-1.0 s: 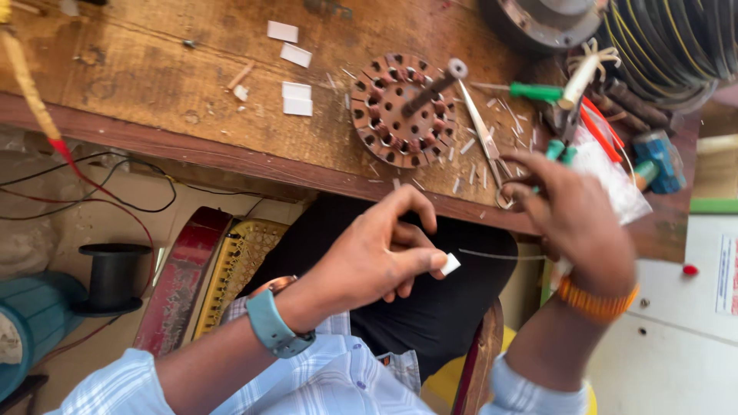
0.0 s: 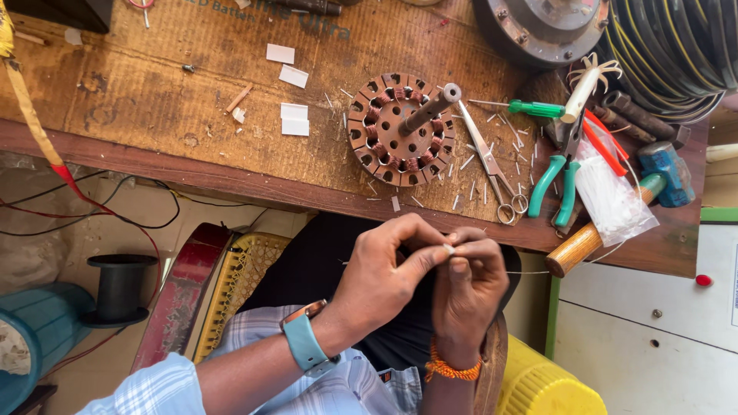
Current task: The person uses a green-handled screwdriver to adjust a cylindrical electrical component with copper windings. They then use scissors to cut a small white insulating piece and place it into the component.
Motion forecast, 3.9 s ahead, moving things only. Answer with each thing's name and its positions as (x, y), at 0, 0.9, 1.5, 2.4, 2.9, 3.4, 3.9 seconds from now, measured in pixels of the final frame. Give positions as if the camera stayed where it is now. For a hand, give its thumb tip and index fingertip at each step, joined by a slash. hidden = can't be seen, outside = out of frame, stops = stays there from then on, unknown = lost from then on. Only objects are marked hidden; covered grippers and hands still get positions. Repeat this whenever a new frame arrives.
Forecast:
round motor stator with copper windings and shaft: (401, 129) (401, 129) (412, 141) (405, 135) (413, 133) (413, 125) (414, 125)
small white insulating paper piece: (450, 249) (457, 294) (503, 311) (446, 209) (417, 170) (420, 169) hidden
left hand: (444, 254)/(442, 247) (465, 147)/(442, 87) (442, 118)/(443, 100) (401, 141)/(392, 137) (407, 132)/(394, 132) (412, 148)/(394, 146) (408, 149)/(391, 147)
right hand: (460, 265)/(460, 251) (463, 295)/(469, 295) (511, 310)/(514, 311) (450, 209)/(456, 206) (425, 173)/(430, 170) (422, 171)/(432, 169) (420, 171)/(426, 159)

